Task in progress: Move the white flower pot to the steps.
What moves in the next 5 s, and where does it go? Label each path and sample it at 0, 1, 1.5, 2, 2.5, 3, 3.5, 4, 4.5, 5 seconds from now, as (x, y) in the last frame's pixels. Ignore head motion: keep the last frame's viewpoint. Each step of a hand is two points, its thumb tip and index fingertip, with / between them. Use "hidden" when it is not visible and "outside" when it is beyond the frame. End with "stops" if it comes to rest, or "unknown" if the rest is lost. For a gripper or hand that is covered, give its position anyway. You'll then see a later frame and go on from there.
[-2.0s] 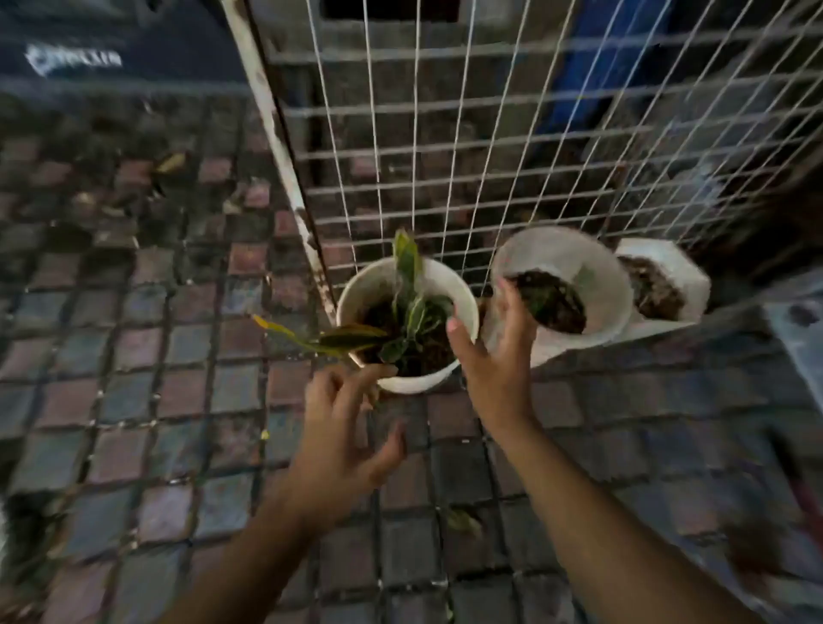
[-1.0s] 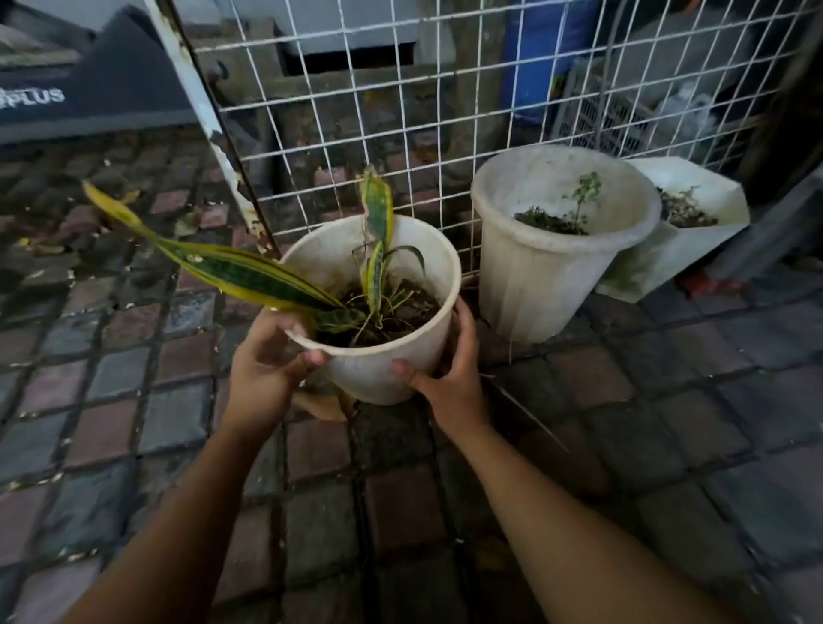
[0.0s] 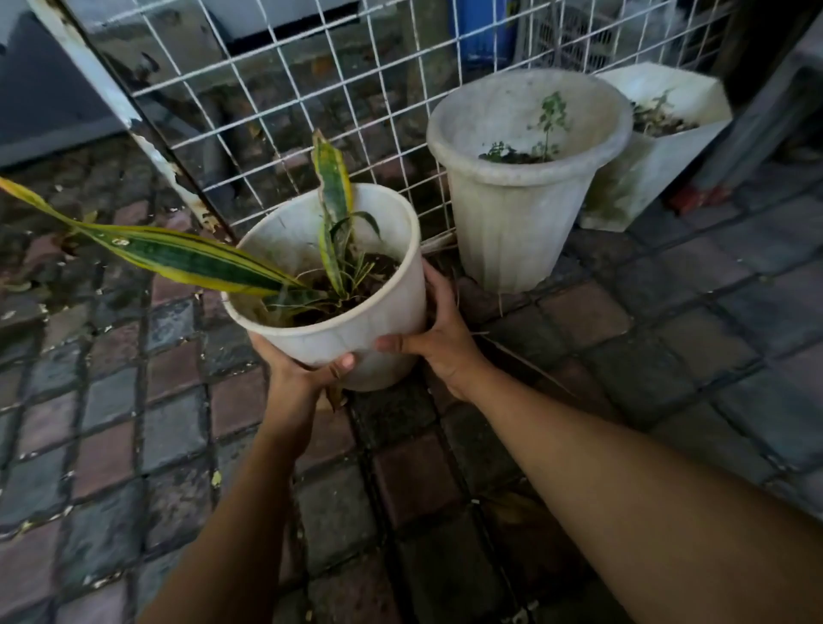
white flower pot with snake plant: (334, 293) (123, 83) hidden hidden hidden hidden hidden hidden hidden outside
left hand: (357, 360)/(279, 315) (27, 102)/outside unknown
right hand: (372, 348)/(410, 265) (147, 81)/(270, 0) unknown

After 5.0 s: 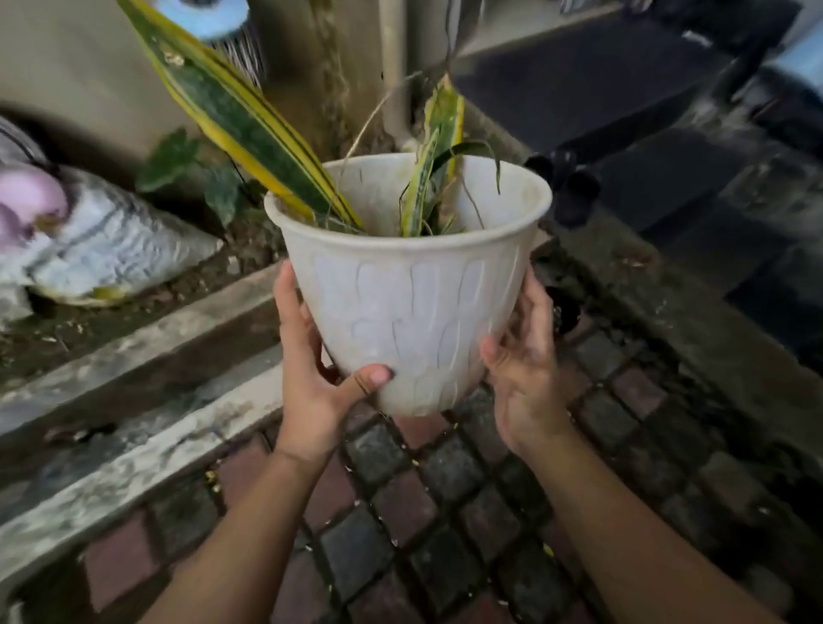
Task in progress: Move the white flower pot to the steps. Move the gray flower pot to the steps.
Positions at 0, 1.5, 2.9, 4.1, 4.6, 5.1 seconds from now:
white flower pot with snake plant: (408, 283) (445, 350) (458, 354) (474, 345) (478, 342) (480, 334)
left hand: (414, 370)/(313, 260) (439, 396)/(395, 337) (432, 369)/(424, 366) (455, 364)/(447, 360) (465, 359)/(459, 361) (468, 360)/(464, 352)
right hand: (466, 337)/(507, 267) (492, 375)/(501, 357) (509, 338)/(512, 309) (522, 348)/(526, 318) (529, 341)/(526, 320) (524, 343)/(514, 334)

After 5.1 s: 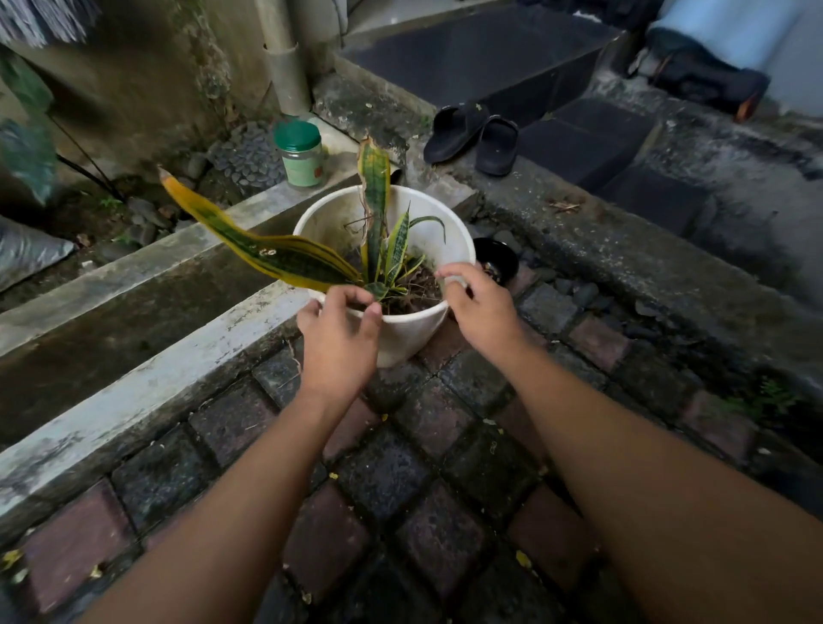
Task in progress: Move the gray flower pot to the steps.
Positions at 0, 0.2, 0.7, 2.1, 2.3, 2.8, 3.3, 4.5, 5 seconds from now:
white flower pot with snake plant: (385, 274) (383, 246) hidden hidden hidden hidden hidden hidden hidden
left hand: (374, 311)/(367, 301) (395, 295)/(367, 281) unknown
right hand: (448, 283)/(435, 276) (523, 228)/(525, 211) unknown

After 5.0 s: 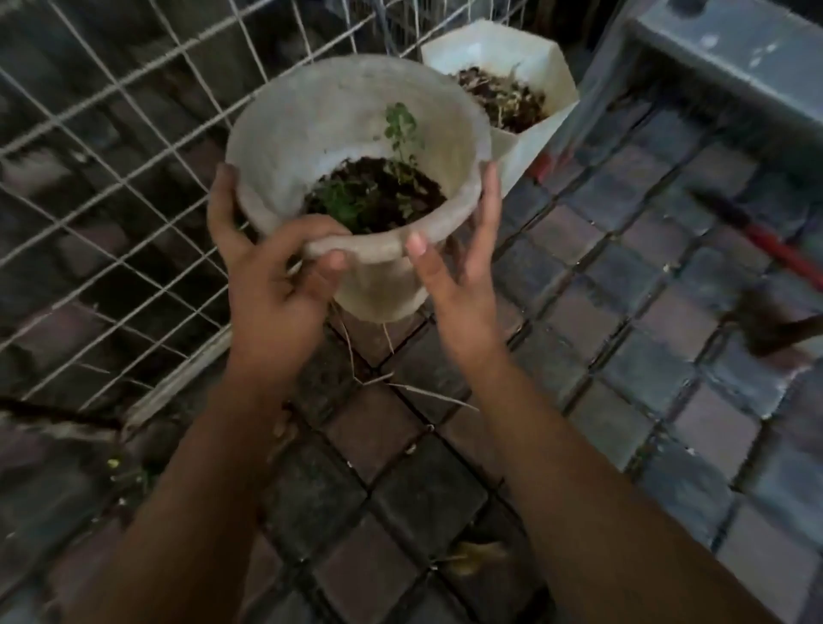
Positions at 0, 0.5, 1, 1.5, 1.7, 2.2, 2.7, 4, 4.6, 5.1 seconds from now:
gray ribbed flower pot with small green sprouts: (364, 187) (346, 204) (329, 225) (321, 203) (317, 199) (321, 188) hidden hidden hidden hidden
left hand: (355, 255)/(344, 239) (382, 231)/(335, 198) (320, 293)/(280, 280) (388, 328)/(259, 276) (403, 326)/(261, 273) (390, 316)/(255, 266) unknown
right hand: (405, 231)/(483, 163) (360, 263)/(426, 198) (384, 292)/(423, 223) (385, 286)/(412, 231) (385, 291)/(408, 230) (393, 298)/(431, 221) unknown

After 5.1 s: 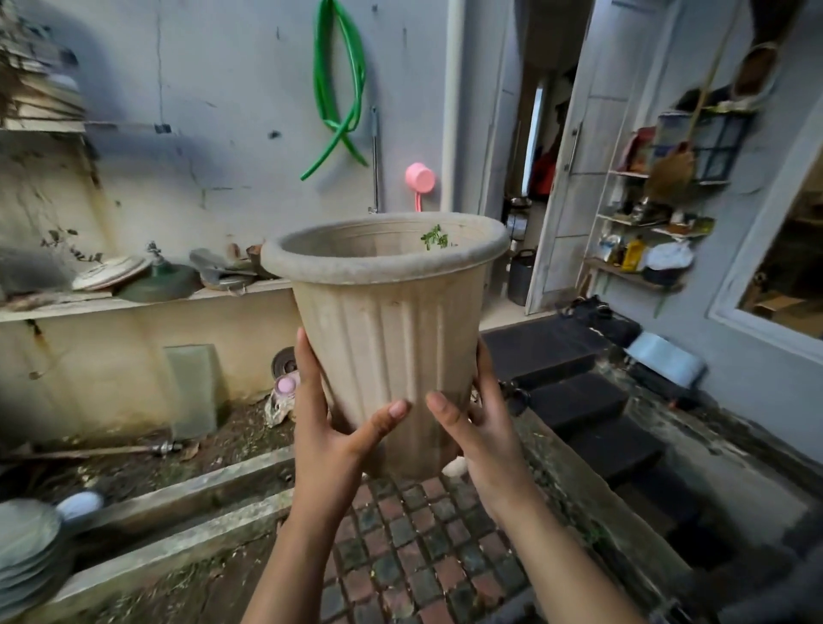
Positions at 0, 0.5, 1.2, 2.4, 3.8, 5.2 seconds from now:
gray ribbed flower pot with small green sprouts: (390, 341) (426, 275) (406, 374) (402, 456) stops
left hand: (413, 407)/(303, 318) (435, 308)/(378, 264) (410, 398)/(380, 369) (405, 482)/(384, 461) (383, 450)/(378, 441) (378, 451)/(380, 442)
right hand: (430, 397)/(466, 331) (444, 304)/(467, 276) (416, 397)/(430, 380) (408, 482)/(420, 464) (419, 450)/(423, 439) (418, 453)/(420, 442)

